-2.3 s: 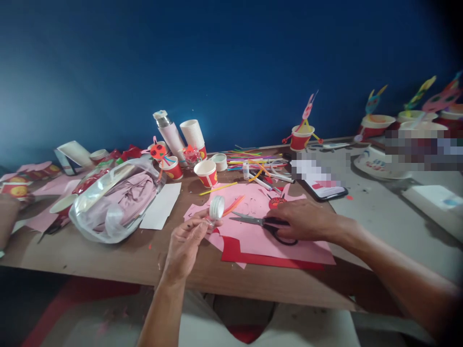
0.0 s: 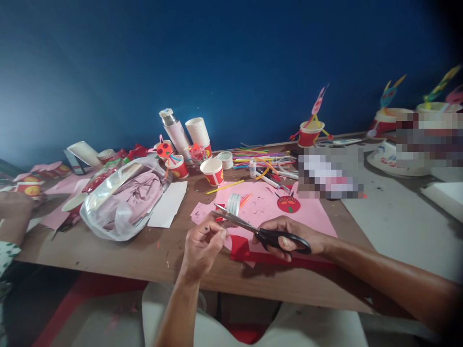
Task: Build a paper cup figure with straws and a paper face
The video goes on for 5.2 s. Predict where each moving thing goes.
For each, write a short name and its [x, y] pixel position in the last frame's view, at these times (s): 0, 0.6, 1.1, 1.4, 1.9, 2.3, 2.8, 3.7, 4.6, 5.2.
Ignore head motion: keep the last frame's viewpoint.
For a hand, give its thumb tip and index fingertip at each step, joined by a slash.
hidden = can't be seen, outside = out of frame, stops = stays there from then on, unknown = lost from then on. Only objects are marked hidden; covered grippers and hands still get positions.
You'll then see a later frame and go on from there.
roll of clear tape: [233, 205] [223, 205] [200, 194] [198, 199] [200, 202] stops
black-handled scissors: [259, 232] [269, 215] [271, 219] [269, 221] [281, 224] stops
small piece of clear tape: hidden hidden hidden hidden [225, 219] [230, 220] [233, 217] [232, 220] [243, 214] [241, 218]
left hand: [224, 230]/[223, 242] [215, 221]/[215, 229] [198, 202]/[200, 205] [199, 208]/[199, 211] [215, 219]/[221, 220] [225, 223]/[229, 217] [232, 229]/[231, 212] [232, 230]/[233, 219] [241, 235]/[247, 230] [233, 221]/[235, 214]
right hand: [281, 244]/[262, 249] [280, 233]/[261, 225] [290, 224]/[270, 217] [288, 222]/[270, 220] [248, 208]/[241, 214] [237, 219]/[233, 228] [242, 214]/[234, 224] [238, 224]/[236, 223] [248, 208]/[245, 209] [250, 217]/[244, 218]

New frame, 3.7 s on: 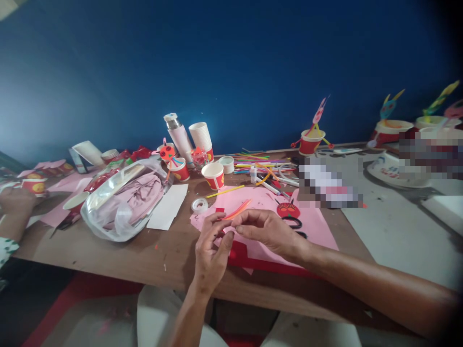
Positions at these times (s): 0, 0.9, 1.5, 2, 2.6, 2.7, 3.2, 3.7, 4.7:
small piece of clear tape: [231, 225] [242, 219] [240, 224] [244, 220] [248, 223] [248, 223] [244, 223] [244, 220] [248, 211]
left hand: [231, 235]/[233, 224] [240, 240]/[245, 236] [232, 226]/[234, 219] [241, 229]/[242, 221] [245, 235]/[244, 229] [245, 234]/[244, 231] [242, 235]/[242, 242] [241, 236]/[242, 243] [247, 242]/[248, 247]
right hand: [237, 229]/[235, 228] [248, 214]/[244, 214] [250, 222]/[243, 223] [250, 216]/[244, 214] [252, 211]/[251, 217] [252, 211]/[251, 217] [251, 210]/[251, 213] [249, 206]/[250, 211] [250, 206]/[251, 208]

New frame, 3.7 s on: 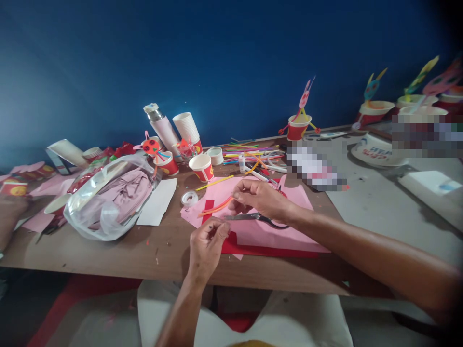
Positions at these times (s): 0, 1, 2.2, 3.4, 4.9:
small piece of clear tape: [230, 209] [234, 201] [236, 202] [232, 201] [230, 205]
left hand: [227, 225]/[229, 232] [234, 230]/[235, 235] [238, 231]/[240, 235] [230, 207]/[232, 209] [226, 206]/[227, 207]

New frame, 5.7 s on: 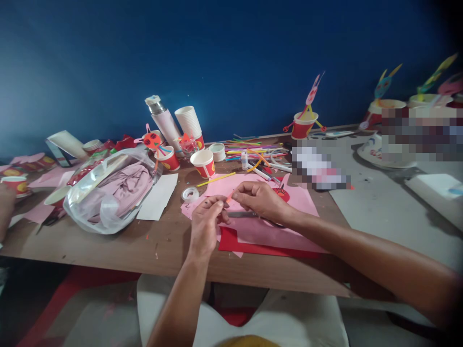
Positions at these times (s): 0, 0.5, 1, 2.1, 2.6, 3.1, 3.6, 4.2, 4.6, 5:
small piece of clear tape: [229, 200] [250, 169] [252, 170] [247, 173] [242, 175] [244, 176] hidden hidden hidden hidden
yellow straw: [216, 179] [216, 179] hidden [233, 186] [225, 172] [234, 176] [239, 182] [242, 185] [239, 185] [240, 178]
orange straw: [229, 198] [229, 198] [229, 198] [236, 191] [221, 197] [231, 201] [236, 198] [237, 194] [233, 195] [241, 179]
left hand: [222, 202]/[224, 201] [218, 179]/[222, 179] unknown
right hand: [234, 194]/[235, 201] [253, 161]/[259, 171] [255, 161]/[259, 172] [250, 171]/[252, 179] [246, 174]/[243, 180] [248, 172]/[248, 178] [250, 171]/[251, 178] [251, 170]/[249, 174] [251, 171]/[247, 175] [248, 172]/[242, 175]

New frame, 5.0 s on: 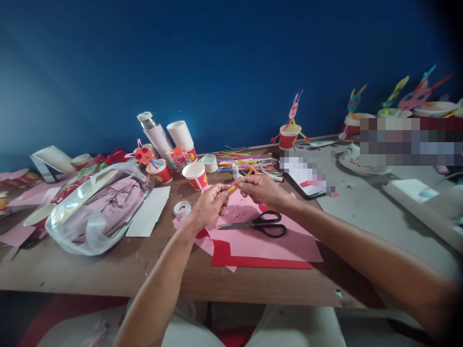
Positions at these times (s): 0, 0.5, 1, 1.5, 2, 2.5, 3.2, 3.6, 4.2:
yellow straw: [228, 193] [229, 193] [216, 216] [216, 209] [223, 215] [230, 220] [229, 218] [227, 218] [224, 210]
orange straw: [231, 192] [227, 200] [219, 210] [222, 212] [225, 217] [235, 223] [234, 220] [232, 220] [225, 214]
left hand: [231, 192]/[234, 191] [234, 193]/[232, 196] [234, 193]/[237, 195] [229, 187]/[231, 190] [238, 192]/[238, 193] [239, 192]/[243, 192] [236, 194]/[245, 196] [241, 194]/[242, 197] [240, 194]/[240, 201]
right hand: [238, 184]/[233, 187] [237, 186]/[231, 186] [238, 188]/[231, 189] [238, 184]/[243, 194] [238, 186]/[243, 196] [237, 189]/[239, 194] [238, 187]/[238, 193] [237, 187]/[236, 192] [241, 188]/[243, 197]

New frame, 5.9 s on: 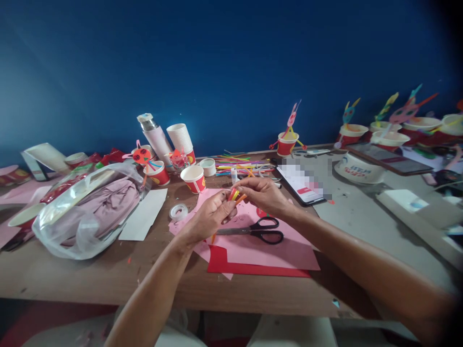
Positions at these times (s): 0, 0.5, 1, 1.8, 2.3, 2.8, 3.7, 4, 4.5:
yellow straw: [232, 196] [231, 197] [232, 198] [230, 199] [230, 197] [229, 199] [224, 203] [221, 209] [222, 210]
orange straw: [237, 200] [235, 203] [235, 205] [232, 205] [232, 206] [220, 218] stops
left hand: [238, 201]/[241, 202] [236, 202]/[241, 199] [237, 202]/[241, 192] [235, 203]/[241, 196] [236, 202]/[239, 198] stops
right hand: [236, 190]/[231, 193] [241, 185]/[238, 190] [236, 193]/[229, 193] [235, 194]/[228, 193] [235, 195]/[227, 192] [239, 192]/[227, 186] [245, 187]/[234, 196] [244, 187]/[239, 200] [244, 189]/[239, 196]

